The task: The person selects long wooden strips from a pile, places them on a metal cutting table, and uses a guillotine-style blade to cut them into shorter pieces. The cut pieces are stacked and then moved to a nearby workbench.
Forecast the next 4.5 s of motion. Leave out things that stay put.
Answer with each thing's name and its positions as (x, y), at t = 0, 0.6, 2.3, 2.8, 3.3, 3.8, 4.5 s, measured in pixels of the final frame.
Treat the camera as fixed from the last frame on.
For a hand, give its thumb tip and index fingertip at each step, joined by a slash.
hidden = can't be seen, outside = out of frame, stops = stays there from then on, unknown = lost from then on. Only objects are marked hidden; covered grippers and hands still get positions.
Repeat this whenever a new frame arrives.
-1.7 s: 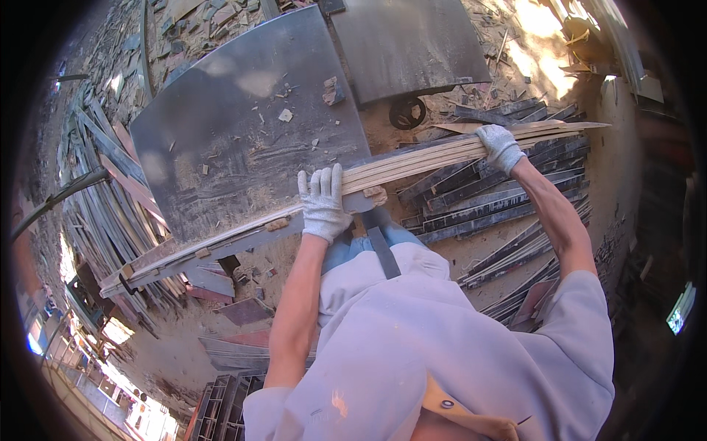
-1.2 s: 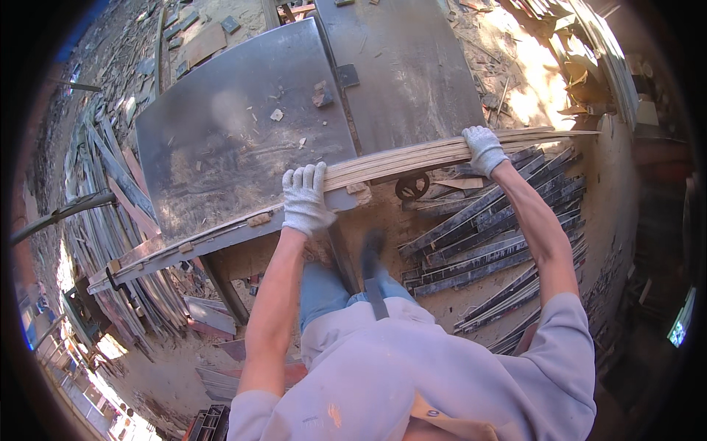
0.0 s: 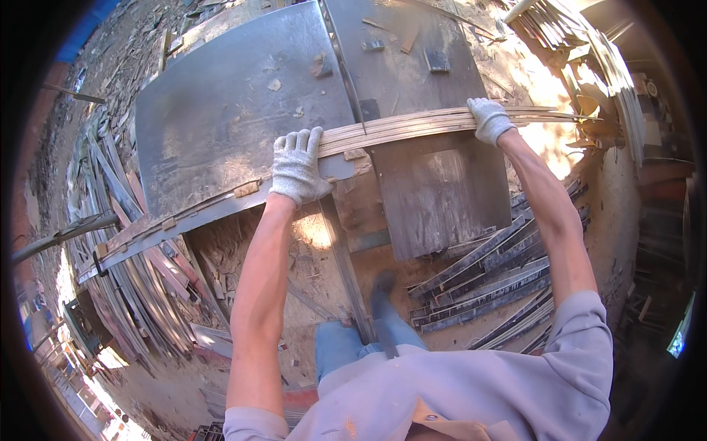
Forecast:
bundle of long wooden strips: (425, 122) (479, 201) (415, 126) (410, 126) (408, 120) (473, 186) (390, 138)
sliding metal table with fence: (245, 116) (238, 115) (243, 116) (245, 121) (246, 117) (243, 123) (235, 126)
stack of short dark plywood pieces: hidden (322, 142) (196, 145) stops
bunch of short plywood pieces: hidden hidden hidden hidden hidden (322, 144) (219, 140)
left hand: (329, 180)/(320, 129) (319, 163)/(306, 131) (322, 180)/(304, 133) (321, 182)/(305, 133) (323, 177)/(303, 128) (316, 162)/(300, 137) (248, 168)/(211, 150)
right hand: (480, 121)/(471, 109) (498, 224)/(502, 208) (442, 128)/(434, 115) (444, 127)/(436, 113) (442, 120)/(433, 107) (472, 191)/(471, 178) (383, 142)/(376, 132)

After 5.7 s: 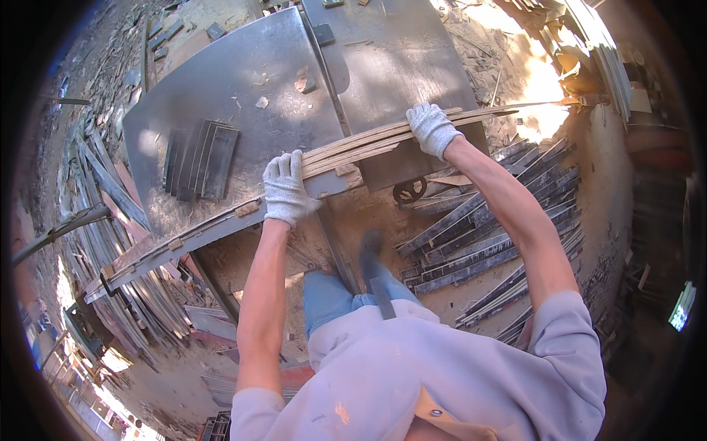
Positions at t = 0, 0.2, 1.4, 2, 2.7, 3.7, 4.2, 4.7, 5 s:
bundle of long wooden strips: (392, 135) (390, 130) (439, 133) (471, 188) (358, 151) (380, 137) (378, 132) (379, 127) (375, 123)
bunch of short plywood pieces: hidden hidden (313, 150) (284, 142) (214, 165) stops
left hand: (322, 196)/(299, 151) (320, 193)/(298, 147) (317, 185)/(294, 137) (285, 162)/(261, 148) (261, 191)/(241, 180) (319, 194)/(295, 155) (320, 189)/(296, 149) (315, 184)/(293, 148) (313, 181)/(289, 145)
right hand: (420, 131)/(414, 121) (420, 127)/(415, 118) (429, 141)/(437, 123) (456, 196)/(472, 177) (349, 157)/(339, 150) (405, 141)/(386, 119) (401, 134)/(390, 116) (400, 129)/(385, 111) (395, 131)/(387, 101)

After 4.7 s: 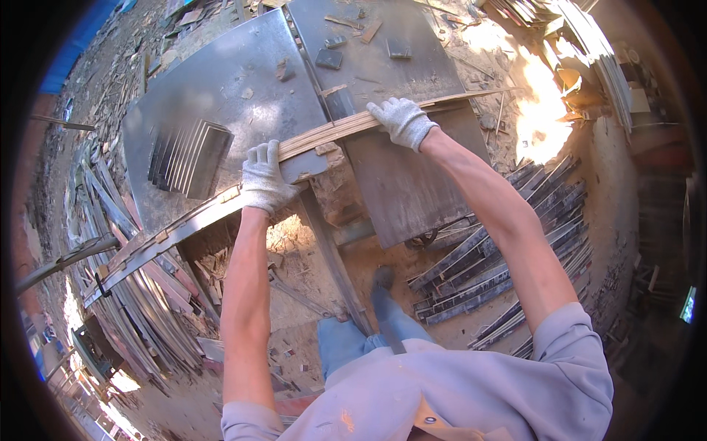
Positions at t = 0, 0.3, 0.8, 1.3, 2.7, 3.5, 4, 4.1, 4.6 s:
bundle of long wooden strips: (365, 121) (361, 118) (433, 138) (366, 126) (358, 135) (362, 120) (431, 118) (438, 136) (416, 117)
bunch of short plywood pieces: hidden hidden (297, 144) (197, 127) (224, 153) stops
bunch of short plywood pieces: hidden hidden hidden hidden hidden hidden (298, 132) (300, 132) (325, 169)
left hand: (302, 181)/(279, 141) (300, 178)/(275, 139) (288, 171)/(273, 144) (207, 169)/(181, 158) (305, 187)/(287, 140) (293, 174)/(284, 141) (292, 163)/(279, 132) (294, 164)/(282, 132) (319, 202)/(307, 165)
right hand: (387, 125)/(371, 107) (382, 127)/(373, 98) (448, 154)/(452, 139) (388, 134)/(376, 113) (402, 130)/(382, 108) (412, 111)/(402, 89) (470, 147)/(474, 141) (480, 161)/(486, 156) (448, 103)/(451, 90)

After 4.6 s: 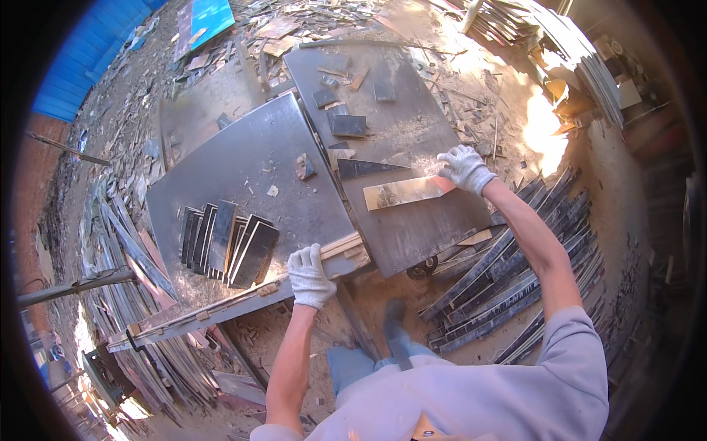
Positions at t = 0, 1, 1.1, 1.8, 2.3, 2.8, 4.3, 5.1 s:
bundle of long wooden strips: (411, 191) (396, 163) (396, 163) (396, 163) (396, 163) (404, 150) (289, 78) (337, 53)
bunch of short plywood pieces: (334, 248) (347, 274) (345, 276) (336, 264) (331, 260) (345, 273) (350, 261) (328, 231)
small dark plywood block: (349, 126) (349, 126) (347, 122) (406, 209) hidden hidden hidden hidden
left hand: (332, 276)/(319, 247) (343, 295)/(331, 269) (344, 296)/(330, 270) (335, 285)/(321, 261) (333, 283)/(319, 256) (345, 294)/(329, 265) (357, 288)/(335, 256) (314, 252)/(306, 243)
right hand: (439, 173)/(440, 159) (342, 96)/(324, 91) (347, 100)/(324, 95) (444, 195)/(444, 208) (534, 209)/(540, 192) (414, 150)/(410, 144) (289, 102)/(290, 97) (379, 40)/(356, 52)

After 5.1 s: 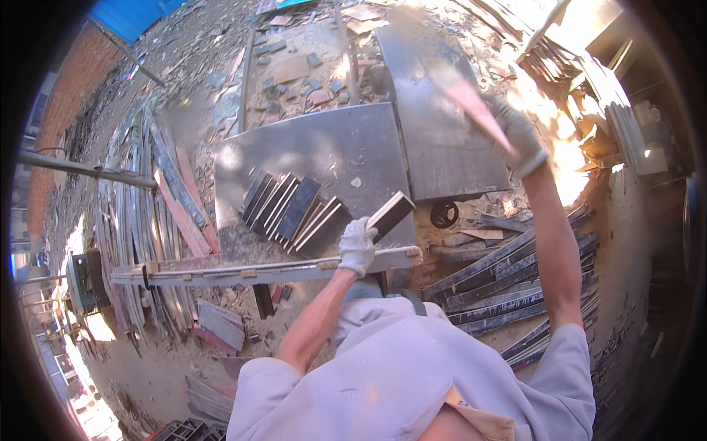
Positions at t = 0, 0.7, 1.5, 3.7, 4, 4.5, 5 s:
stack of short dark plywood pieces: (289, 209) (284, 212) (272, 220) (288, 215) (306, 222) (425, 401) outside
bunch of short plywood pieces: (387, 217) (234, 197) (259, 195) (258, 199) (278, 197) (437, 376) outside
left hand: (370, 231)/(364, 222) (229, 200)/(228, 199) (265, 217)/(254, 191) (262, 207)/(271, 204) (269, 209)/(286, 198) (408, 388)/(434, 366) outside
right hand: (495, 101)/(473, 100) (332, 220)/(338, 237) (454, 234)/(457, 229) (299, 216)/(323, 219) (314, 230)/(341, 220) (414, 418)/(431, 406) outside

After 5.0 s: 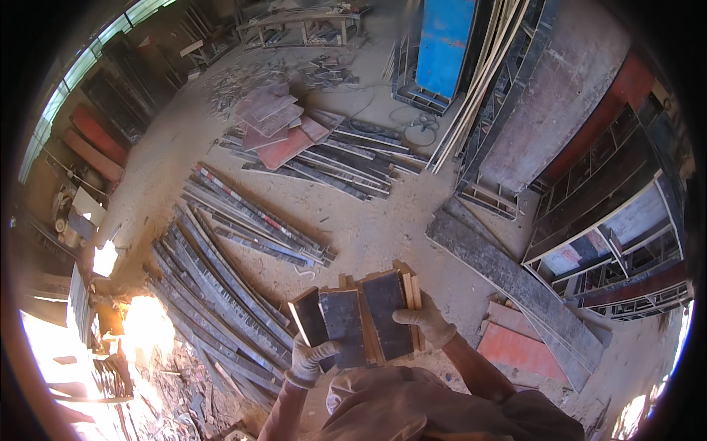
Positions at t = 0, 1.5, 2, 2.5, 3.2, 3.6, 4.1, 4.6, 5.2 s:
stack of short dark plywood pieces: (356, 320) (350, 32) (341, 22) (339, 18) (305, 30) (298, 35) hidden hidden hidden
bunch of short plywood pieces: (312, 325) (334, 30) (328, 20) (328, 19) (298, 30) hidden hidden hidden hidden
left hand: (337, 346)/(333, 323) (342, 26)/(342, 30) (335, 16)/(335, 20) (332, 15)/(333, 18) (301, 28)/(301, 31) (300, 42)/(298, 43) (295, 47)/(294, 49) (266, 35)/(265, 39) (266, 51)/(264, 55)
right hand: (390, 314)/(389, 286) (361, 25)/(362, 29) (349, 16)/(349, 20) (345, 12)/(343, 16) (308, 25)/(309, 32) (307, 31)/(307, 34) (321, 24)/(321, 25) (288, 20)/(288, 21) (264, 26)/(262, 24)

